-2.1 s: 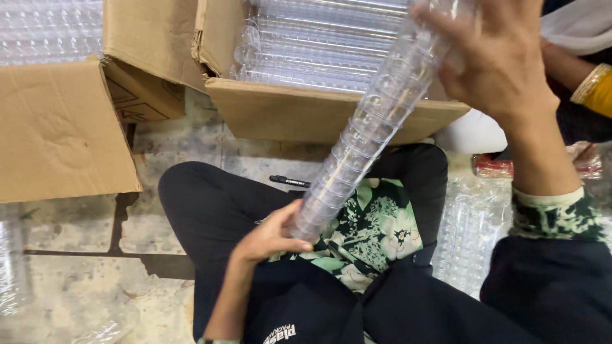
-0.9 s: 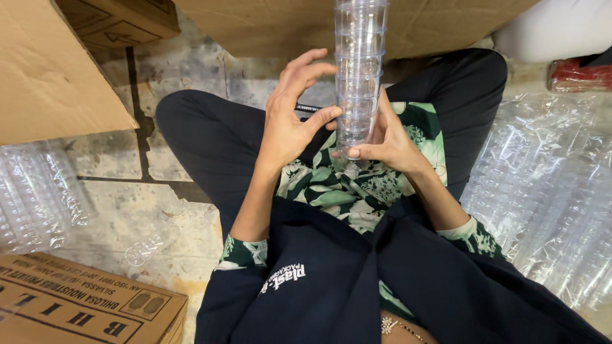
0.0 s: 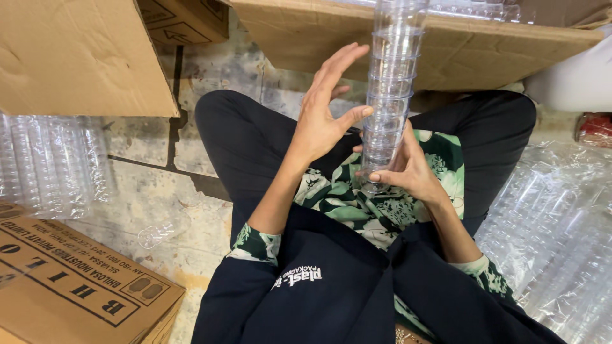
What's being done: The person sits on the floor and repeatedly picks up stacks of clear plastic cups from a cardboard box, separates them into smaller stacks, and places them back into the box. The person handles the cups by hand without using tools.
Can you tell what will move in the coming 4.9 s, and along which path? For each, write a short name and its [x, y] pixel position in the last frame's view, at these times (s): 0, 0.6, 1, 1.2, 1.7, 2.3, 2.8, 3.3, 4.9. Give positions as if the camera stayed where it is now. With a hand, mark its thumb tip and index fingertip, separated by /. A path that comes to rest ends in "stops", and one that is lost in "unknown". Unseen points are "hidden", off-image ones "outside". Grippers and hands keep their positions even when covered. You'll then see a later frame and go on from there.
tall stack of clear plastic cups: [390, 94] [377, 96] [377, 95] [376, 94] [370, 91] [339, 109] [342, 154] [321, 160] hidden
short stack of clear plastic cups: hidden hidden hidden hidden hidden hidden [472, 66] [349, 90] outside
left hand: [374, 113]/[362, 52] [356, 80]/[351, 75] [359, 81]/[348, 49] [358, 82]/[342, 35] [354, 86]/[322, 15] [357, 126]/[321, 50] [362, 169]/[347, 99] [324, 212]/[321, 165] unknown
right hand: [371, 175]/[381, 113] [364, 188]/[369, 128] [363, 188]/[369, 129] [363, 187]/[368, 126] [359, 189]/[366, 125] [368, 137]/[365, 106] [501, 54]/[464, 19] [362, 144]/[368, 79] outside

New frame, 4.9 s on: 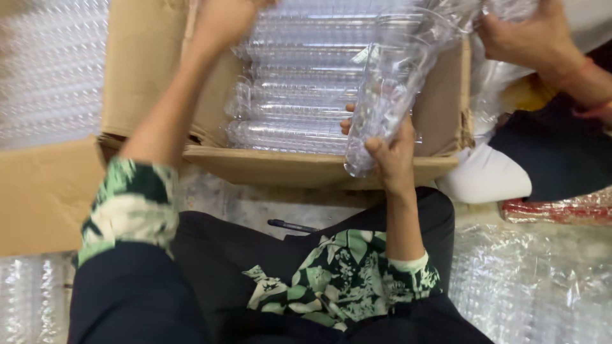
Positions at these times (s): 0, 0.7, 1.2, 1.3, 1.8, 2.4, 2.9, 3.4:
short stack of clear plastic cups: [387, 100] [340, 124] [335, 168] [323, 189] [287, 211] [297, 212] [309, 208] [311, 205]
small stack of clear plastic cups: hidden hidden hidden hidden hidden [327, 118] [332, 117] [317, 43]
right hand: [370, 140]/[376, 94] [349, 146]/[328, 112] [349, 154]/[323, 125] [327, 170]/[313, 133] [300, 162]/[289, 138] [279, 126]/[289, 114] [298, 132]/[292, 106] [290, 68]/[287, 3]

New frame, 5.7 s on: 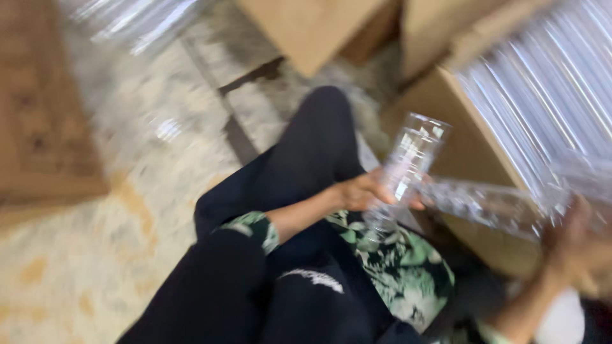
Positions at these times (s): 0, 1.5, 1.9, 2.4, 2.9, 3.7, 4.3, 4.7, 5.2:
short stack of clear plastic cups: [406, 167] [401, 202] [405, 211] [347, 156] [231, 106] [263, 84] [378, 165] [388, 212] [404, 213]
small stack of clear plastic cups: [497, 208] [466, 231] [471, 242] [566, 298] [505, 251] [475, 194] [495, 216] [502, 237] [455, 212]
single clear plastic cup: hidden hidden hidden [398, 166] hidden hidden [253, 113] stops
left hand: [387, 202]/[424, 178] [387, 242]/[413, 208] [387, 252]/[416, 215] [346, 202]/[367, 156] [224, 136]/[227, 104] [263, 119]/[256, 82] [350, 197]/[365, 154] [355, 227]/[379, 200] [361, 239]/[385, 205]
right hand: [555, 205]/[596, 196] [472, 250]/[479, 219] [490, 263]/[492, 231] [601, 332]/[601, 298] [527, 265]/[543, 249] [485, 200]/[503, 182] [516, 234]/[531, 197] [521, 260]/[518, 218] [465, 234]/[469, 198]

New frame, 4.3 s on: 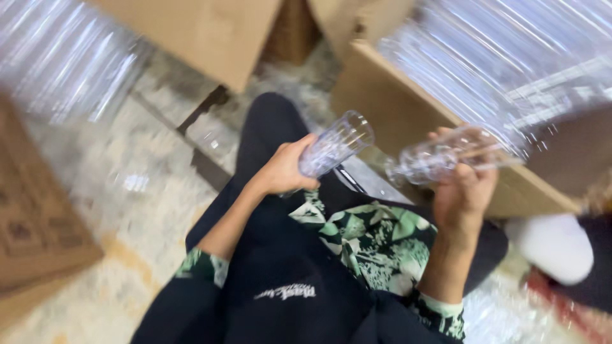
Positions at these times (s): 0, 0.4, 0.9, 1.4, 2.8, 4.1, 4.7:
short stack of clear plastic cups: [333, 146] [357, 188] [373, 184] [346, 157] [363, 159] [391, 196] [382, 198]
small stack of clear plastic cups: [449, 158] [469, 175] [418, 166] hidden hidden hidden hidden
left hand: [317, 185]/[319, 140] [328, 212]/[345, 179] [338, 221]/[353, 182] [321, 202]/[328, 163] [334, 204]/[337, 163] [379, 219]/[388, 182] [381, 218]/[391, 179]
right hand: [462, 168]/[474, 129] [478, 191]/[473, 153] [420, 183]/[418, 148] [393, 57]/[391, 37] [547, 106]/[524, 113] [236, 131]/[206, 101] [226, 147]/[212, 147]

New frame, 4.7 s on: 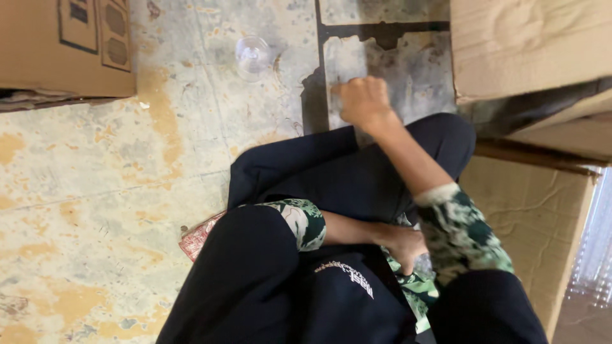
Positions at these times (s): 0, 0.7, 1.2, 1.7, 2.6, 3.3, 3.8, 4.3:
short stack of clear plastic cups: [423, 263] [424, 255] [423, 258] [398, 259] [415, 260] [419, 263] [420, 259] [479, 302]
long stack of clear plastic cups: hidden hidden hidden hidden [494, 218] [565, 289] [540, 292] [540, 292]
single clear plastic cup: [349, 96] [238, 29] [231, 33] [233, 63] stops
single clear plastic cup: hidden hidden hidden hidden hidden outside outside [536, 338]
left hand: [408, 274]/[443, 260] [405, 272]/[438, 255] [404, 272]/[425, 257] [381, 268]/[401, 251] [377, 265]/[395, 247] [377, 267]/[398, 250] [377, 264]/[402, 245] [406, 282]/[433, 266]
right hand: [348, 106]/[333, 90] [249, 55]/[242, 50] [216, 60]/[222, 46] [364, 49]/[376, 45] [509, 293]/[506, 295] outside outside outside

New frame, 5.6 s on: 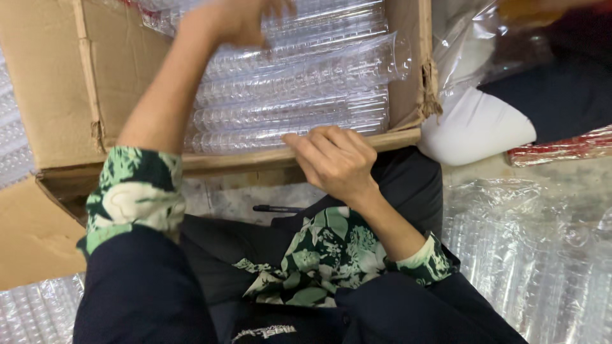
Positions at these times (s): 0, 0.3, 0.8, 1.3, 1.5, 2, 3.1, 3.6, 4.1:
long stack of clear plastic cups: [301, 75] [297, 60] [247, 135] [198, 221] [197, 216] [181, 237] [177, 241] [228, 96] outside
right hand: [297, 138]/[290, 132] [305, 132]/[294, 126] [274, 170]/[304, 96] [276, 228]/[281, 153] [273, 234]/[274, 160] [285, 236]/[281, 168] [285, 238]/[277, 177] [288, 161]/[305, 89] outside

